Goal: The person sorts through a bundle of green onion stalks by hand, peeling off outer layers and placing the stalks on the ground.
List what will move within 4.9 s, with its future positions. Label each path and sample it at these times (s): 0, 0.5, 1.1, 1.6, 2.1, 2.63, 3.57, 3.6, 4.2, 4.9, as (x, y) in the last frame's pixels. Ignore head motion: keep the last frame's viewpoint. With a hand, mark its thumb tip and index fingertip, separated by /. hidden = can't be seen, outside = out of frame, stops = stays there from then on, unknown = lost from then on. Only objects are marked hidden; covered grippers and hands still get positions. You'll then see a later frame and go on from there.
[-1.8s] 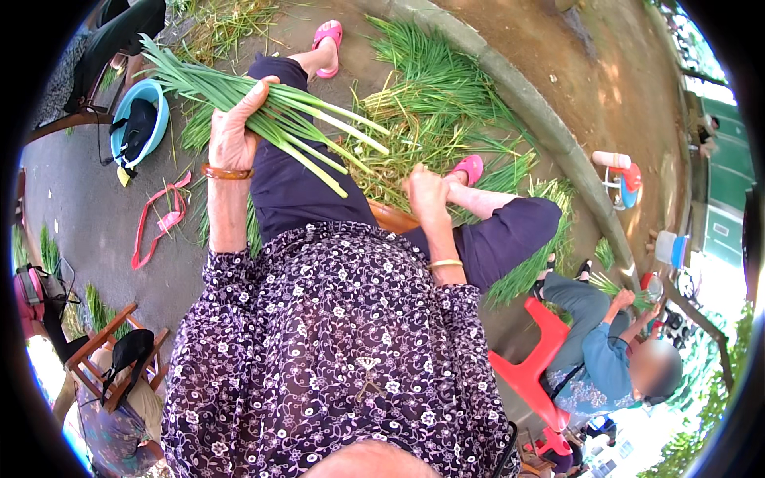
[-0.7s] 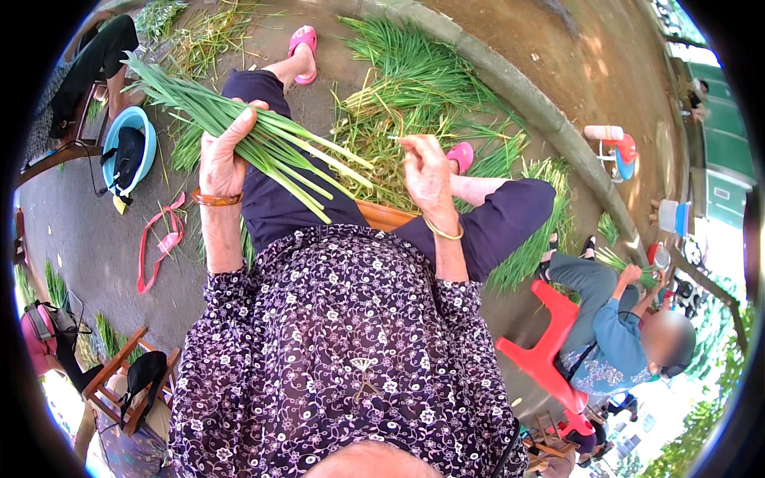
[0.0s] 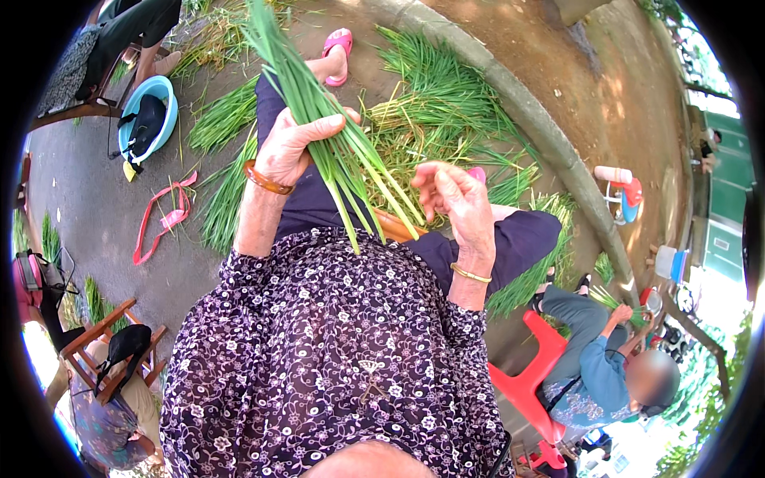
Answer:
bunch of green onion stalks: (320, 122) (338, 131) (357, 136) (356, 133) (354, 130) (349, 130) (366, 141) (366, 141) (393, 147) (399, 147)
left hand: (339, 120)/(342, 102) (360, 130)/(364, 116) (377, 130)/(379, 114) (375, 131)/(383, 122) (368, 127)/(375, 119) (366, 125)/(371, 118) (383, 129)/(384, 119) (383, 130)/(383, 120) (363, 112)/(380, 116) (383, 145)/(385, 123)
right hand: (433, 178)/(421, 168) (411, 208)/(402, 207) (394, 208)/(380, 209) (440, 211)/(419, 203) (454, 202)/(420, 183) (419, 189)/(403, 190) (384, 195)/(365, 199) (385, 195)/(366, 200) (412, 190)/(401, 188) (378, 194)/(378, 184)

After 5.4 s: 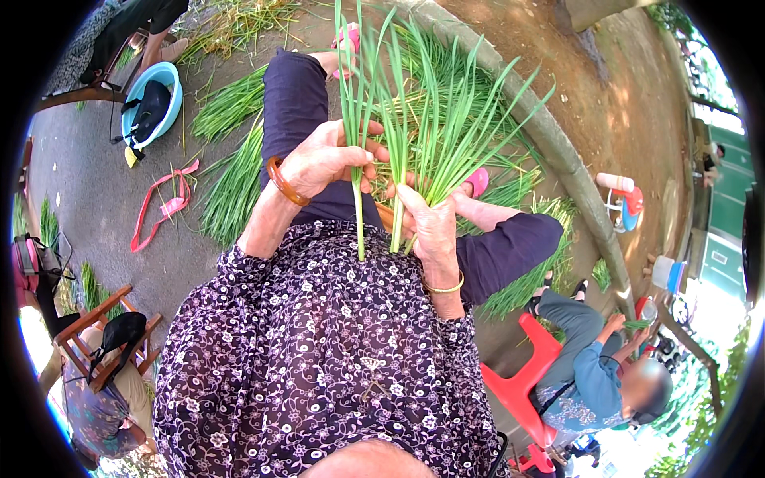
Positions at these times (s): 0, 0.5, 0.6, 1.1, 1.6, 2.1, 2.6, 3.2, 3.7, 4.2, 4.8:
bunch of green onion stalks: (421, 146) (419, 140) (416, 141) (403, 143) (405, 139) (467, 133) (458, 142) (420, 145) (415, 142) (422, 132) (439, 119)
left hand: (370, 153)/(383, 134) (371, 117)/(378, 118) (382, 121)/(384, 125) (387, 123)/(386, 121) (392, 126)/(391, 122) (367, 104)/(388, 111) (372, 102)/(393, 110) (377, 110)/(397, 122) (392, 122)/(405, 139) (400, 154)/(408, 152) (402, 197)/(420, 165)
right hand: (403, 187)/(400, 183) (400, 191)/(395, 190) (396, 193)/(389, 193) (405, 180)/(376, 188) (396, 178)/(369, 183) (472, 179)/(447, 183) (434, 173)/(416, 185) (395, 178)/(378, 181) (390, 178)/(372, 182) (397, 182)/(385, 194) (413, 190)/(402, 198)

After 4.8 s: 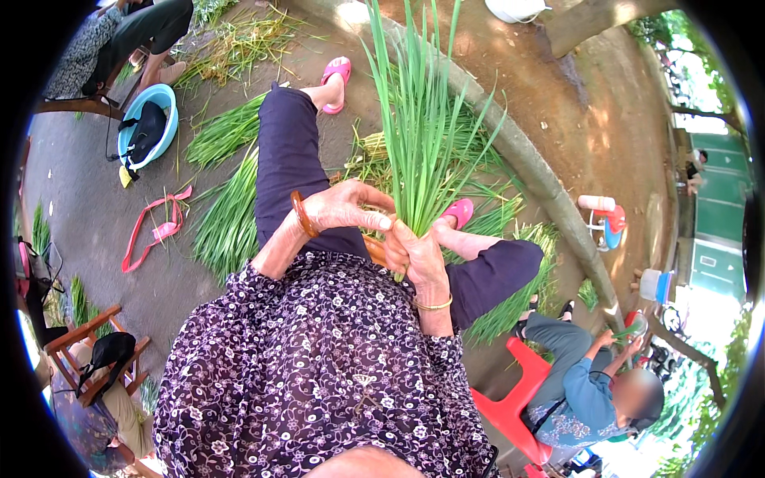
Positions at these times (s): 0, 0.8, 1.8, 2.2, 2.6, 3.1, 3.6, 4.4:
bunch of green onion stalks: (421, 155) (376, 144) (479, 97) (390, 183) (373, 198) (372, 193) (376, 202) (369, 201)
left hand: (388, 228)/(404, 198) (403, 171)/(418, 161) (495, 110)/(456, 135) (365, 211)/(338, 225) (352, 228)/(336, 228) (326, 213)/(333, 203) (312, 209)/(332, 188) (303, 198)/(340, 163)
right hand: (397, 221)/(388, 229) (370, 245)/(370, 247) (322, 223)/(331, 182) (434, 210)/(424, 201) (487, 216)/(477, 208) (513, 219)/(512, 203) (535, 223)/(531, 212) (486, 215)/(485, 203)

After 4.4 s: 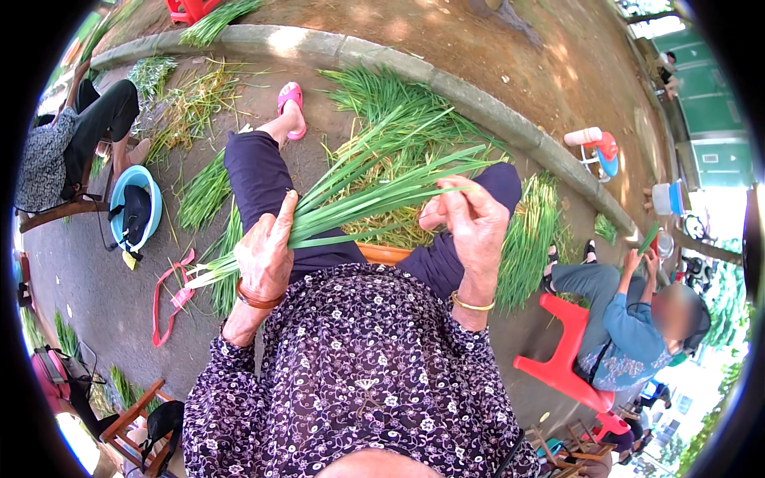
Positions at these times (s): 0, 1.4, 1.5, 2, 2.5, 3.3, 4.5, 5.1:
bunch of green onion stalks: (335, 215) (334, 231) (335, 231) (309, 217) (300, 213) (305, 212) hidden (325, 212)
left hand: (277, 233)/(294, 191) (264, 239)/(283, 203) (264, 238)/(284, 203) (299, 244)/(314, 259) (297, 238)/(315, 255) (303, 246)/(318, 256) unknown
right hand: (447, 191)/(443, 179) (464, 158)/(455, 149) (464, 158)/(455, 150) (487, 154)/(479, 154) (471, 161)/(466, 151) (439, 180)/(429, 168) (416, 176)/(407, 173) (413, 182)/(410, 174)

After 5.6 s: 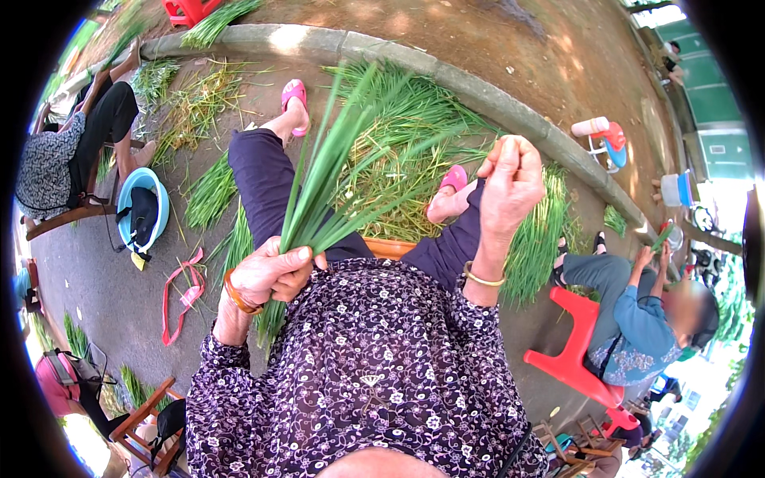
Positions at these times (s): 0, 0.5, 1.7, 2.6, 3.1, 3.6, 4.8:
bunch of green onion stalks: (317, 206) (299, 199) (344, 211) (346, 217) stops
left hand: (306, 249)/(321, 265) (283, 247)/(301, 265) (327, 264)/(335, 275) (331, 269)/(338, 282) stops
right hand: (504, 140)/(498, 139) (491, 143)/(483, 133) (456, 165)/(449, 146) (461, 163)/(454, 146) (464, 175)/(450, 151) (445, 168)/(433, 143) (429, 170)/(424, 168)

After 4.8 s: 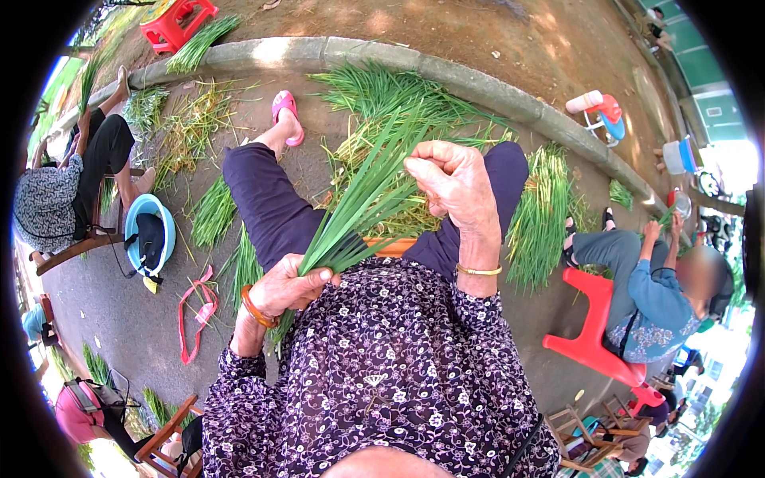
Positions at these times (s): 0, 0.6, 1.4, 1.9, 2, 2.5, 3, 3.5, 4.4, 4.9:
bunch of green onion stalks: (341, 222) (326, 220) (331, 219) (334, 216) (334, 214) (331, 209) (325, 208) (326, 210) stops
left hand: (329, 273)/(338, 285) (310, 250)/(333, 280) (318, 256)/(329, 284) (326, 255)/(332, 285) (327, 255)/(332, 283) (319, 247)/(324, 276) (315, 248)/(321, 279) unknown
right hand: (411, 164)/(405, 164) (412, 159)/(409, 163) (447, 154)/(439, 148) (448, 161)/(437, 153) (447, 162)/(437, 154) (446, 165)/(436, 157) (432, 167)/(421, 158) (420, 161)/(401, 134) (407, 152)/(390, 148) (402, 157)/(394, 151)

